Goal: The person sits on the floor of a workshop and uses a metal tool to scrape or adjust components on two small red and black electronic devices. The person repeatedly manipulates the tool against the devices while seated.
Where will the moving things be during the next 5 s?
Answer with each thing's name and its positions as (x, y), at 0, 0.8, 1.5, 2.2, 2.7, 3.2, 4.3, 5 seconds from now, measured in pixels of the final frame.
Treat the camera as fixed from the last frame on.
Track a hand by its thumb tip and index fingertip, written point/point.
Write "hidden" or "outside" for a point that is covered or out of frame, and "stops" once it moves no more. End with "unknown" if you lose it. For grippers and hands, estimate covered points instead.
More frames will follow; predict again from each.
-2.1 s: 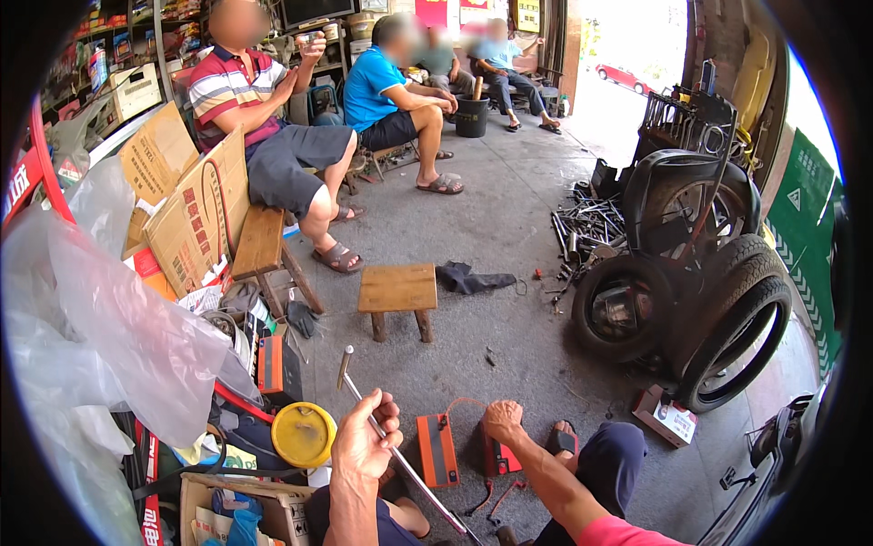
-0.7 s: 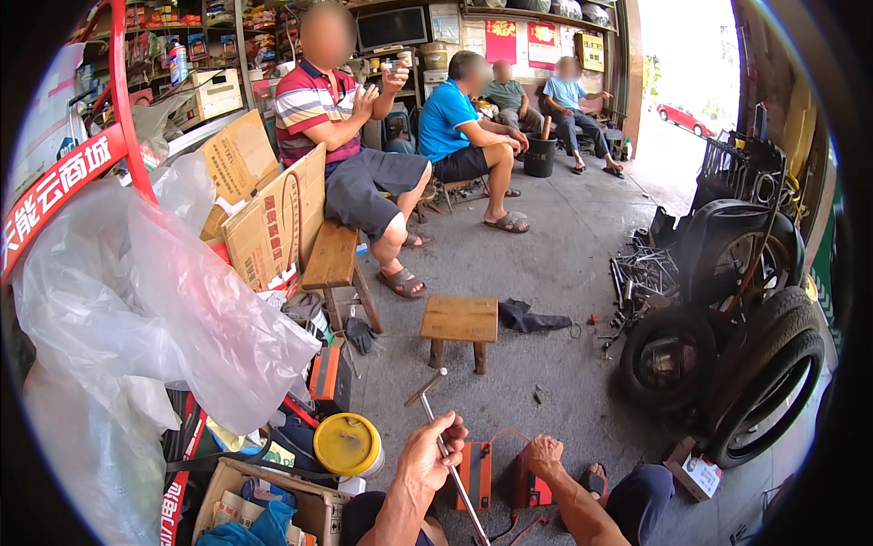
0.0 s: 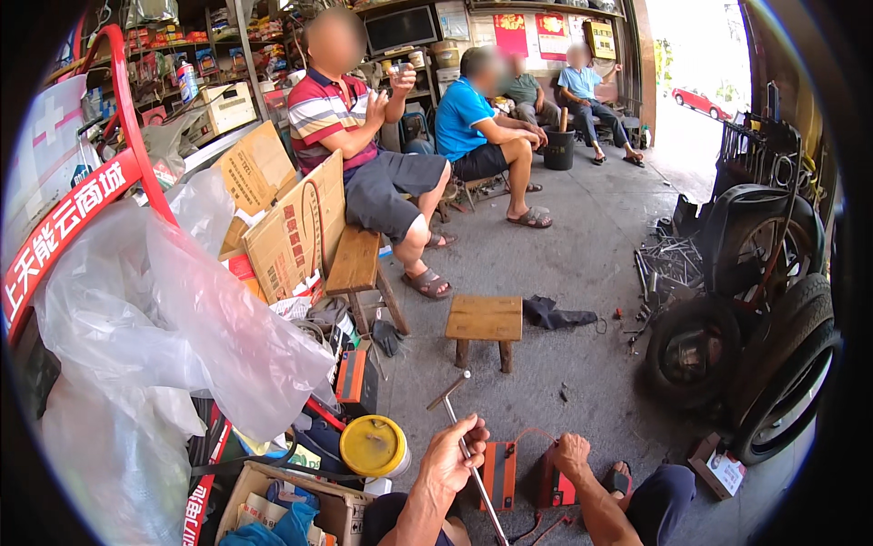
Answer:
metal T-handle socket wrench: (465, 453) (466, 449) (468, 454) (470, 458) (471, 453) (465, 456) (565, 455) (542, 443)
left hand: (470, 417)/(479, 424) (470, 417)/(480, 425) (473, 419)/(481, 427) (471, 417)/(480, 424) (475, 417)/(482, 424) (468, 415)/(474, 423) outside outside
right hand: (557, 446)/(561, 448) (561, 446)/(562, 449) (561, 449)/(562, 449) (557, 451)/(561, 448) (556, 453)/(563, 455) (556, 452)/(558, 455) (563, 444)/(562, 453) (535, 445)/(539, 453)

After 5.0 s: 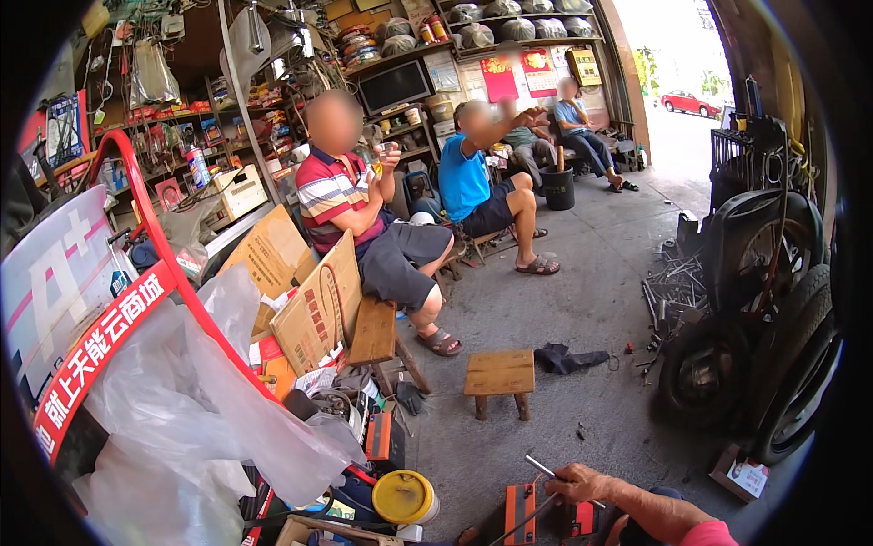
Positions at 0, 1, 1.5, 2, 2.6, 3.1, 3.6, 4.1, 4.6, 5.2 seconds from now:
metal T-handle socket wrench: (551, 485) (606, 457) (574, 466) (516, 462) (517, 461) (531, 455) (529, 458) (529, 459) (519, 471) (534, 455)
left hand: outside outside (541, 512)/(542, 488) (517, 478)/(516, 477) (528, 475)/(523, 479) (545, 471)/(539, 475) (540, 471)/(533, 478) (540, 473)/(532, 483) (532, 476)/(528, 475) (543, 461)/(540, 462)
right hand: (544, 487)/(550, 493) (600, 457)/(607, 468) (570, 465)/(575, 477) (518, 465)/(525, 460) (530, 466)/(528, 455) (544, 461)/(540, 452) (541, 464)/(538, 454) (539, 464)/(537, 455) (536, 468)/(528, 459) (551, 454)/(541, 439)

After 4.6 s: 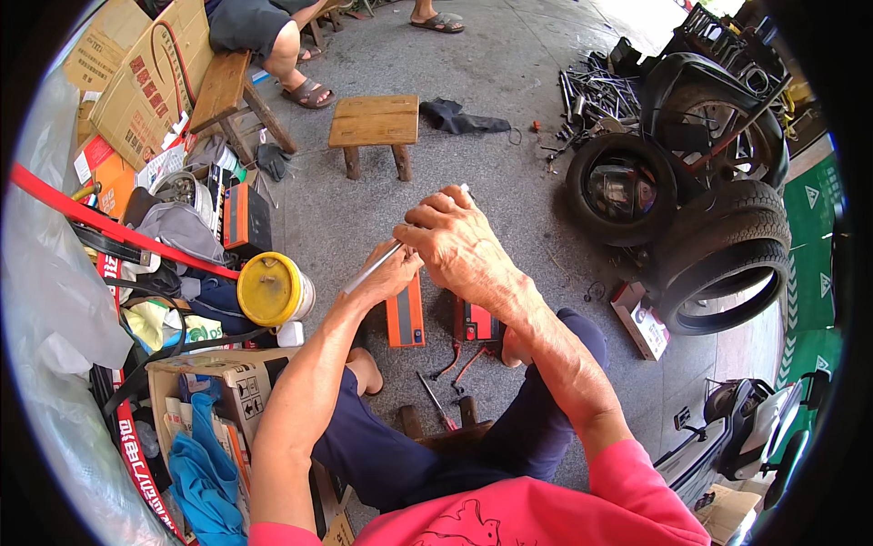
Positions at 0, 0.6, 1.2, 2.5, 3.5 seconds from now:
metal T-handle socket wrench: (398, 246) (418, 224) (414, 205) (422, 229) (414, 237)
left hand: (417, 254)/(412, 252) (430, 233)/(427, 235) (427, 241)/(426, 238) (431, 238)/(423, 241) (425, 243)/(422, 244)
right hand: (421, 244)/(408, 229) (444, 223)/(428, 197) (419, 211)/(436, 215) (443, 218)/(449, 214) (425, 237)/(429, 225)

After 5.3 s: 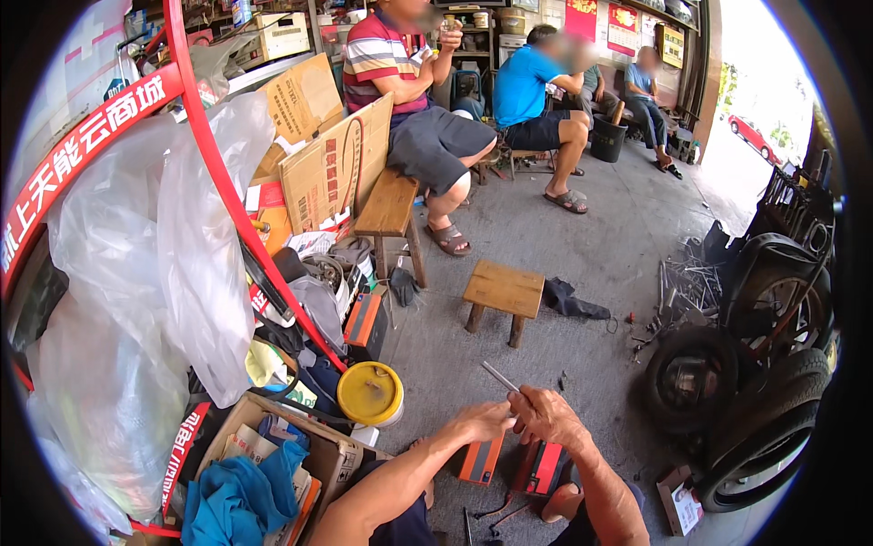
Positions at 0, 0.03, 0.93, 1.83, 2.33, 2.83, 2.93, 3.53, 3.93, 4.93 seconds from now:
metal T-handle socket wrench: (514, 393) (513, 395) (510, 409) (501, 400) (504, 403) (509, 391) (515, 395) (492, 402) stops
left hand: (509, 421)/(504, 417) (503, 419)/(496, 414) (488, 404)/(497, 380) (481, 397)/(484, 356) (480, 393)/(483, 345) (527, 411)/(530, 401) (495, 406)/(490, 398) (454, 414)/(448, 401) (451, 415)/(444, 406) (511, 492)/(505, 486)
right hand: (514, 399)/(520, 413) (514, 399)/(520, 414) (507, 419)/(517, 423) (512, 412)/(515, 405) (515, 415)/(520, 410) (519, 411)/(527, 405) (523, 411)/(530, 405) (503, 413)/(509, 410) stops

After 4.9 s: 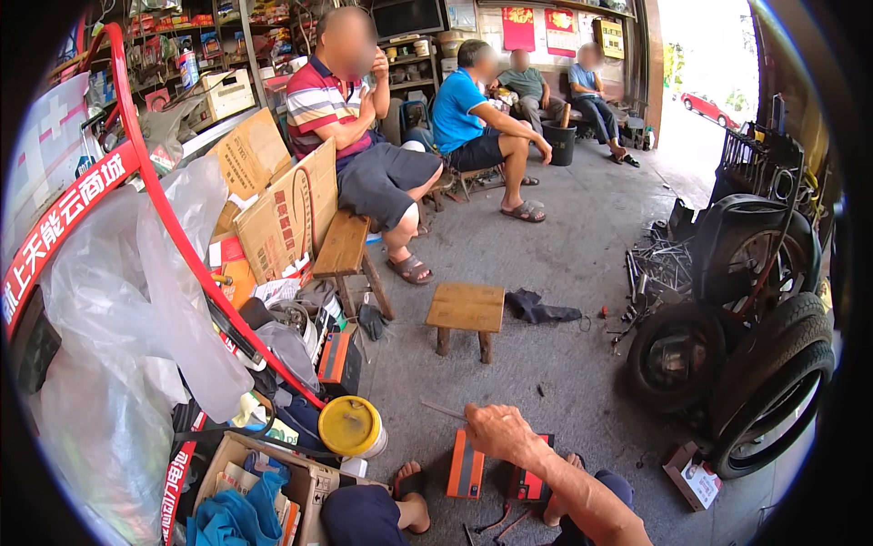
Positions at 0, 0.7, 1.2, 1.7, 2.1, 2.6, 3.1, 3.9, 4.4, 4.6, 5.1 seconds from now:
left hand: (504, 501)/(498, 495) (521, 512)/(512, 510) (480, 456)/(474, 446) (489, 430)/(488, 440) (486, 434)/(484, 444) (487, 432)/(484, 445) (486, 435)/(486, 440) (487, 438)/(487, 447) (486, 436)/(490, 448) (485, 439)/(487, 453) (484, 436)/(480, 452)
right hand: (472, 424)/(481, 421) (464, 432)/(480, 438) (451, 427)/(468, 441) (452, 419)/(469, 439) (462, 417)/(474, 434) (466, 419)/(480, 438) (462, 410)/(475, 435) (457, 420)/(471, 438) (460, 423)/(478, 445) (457, 426)/(473, 444) (457, 415)/(474, 440)

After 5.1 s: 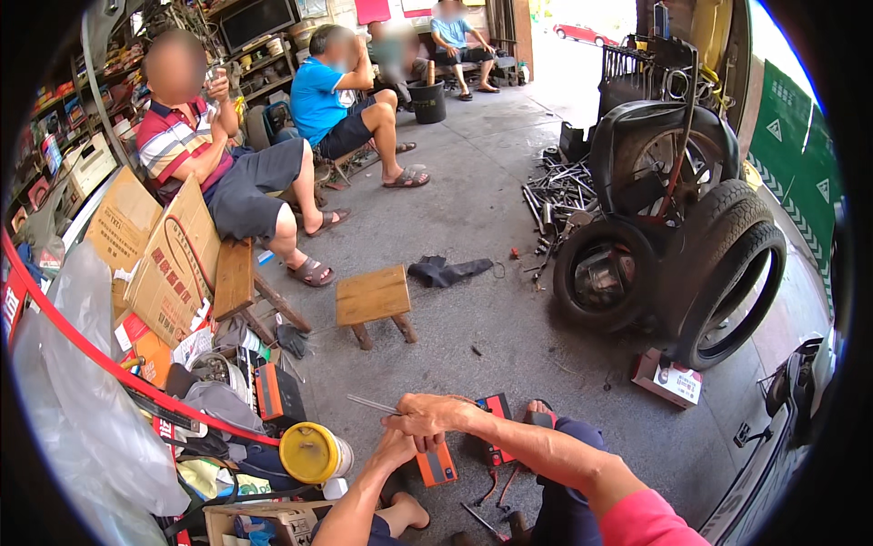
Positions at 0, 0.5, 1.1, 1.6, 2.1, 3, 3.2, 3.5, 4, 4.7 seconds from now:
metal T-handle socket wrench: (394, 411) (457, 341) (500, 366) (521, 364) (518, 377) (492, 380) (497, 380) (502, 374) (500, 376) (492, 380)
left hand: (428, 424)/(432, 439) (399, 424)/(383, 403) (412, 436)/(405, 424) (395, 441)/(389, 431) stops
right hand: (385, 419)/(415, 435) (458, 312)/(472, 344) (492, 359)/(513, 388) (524, 364)/(536, 364) (519, 363)/(530, 361) (495, 373)/(499, 370) (497, 372)/(503, 368) (502, 369)/(509, 366) (498, 369)/(504, 366) (492, 379)/(494, 375)

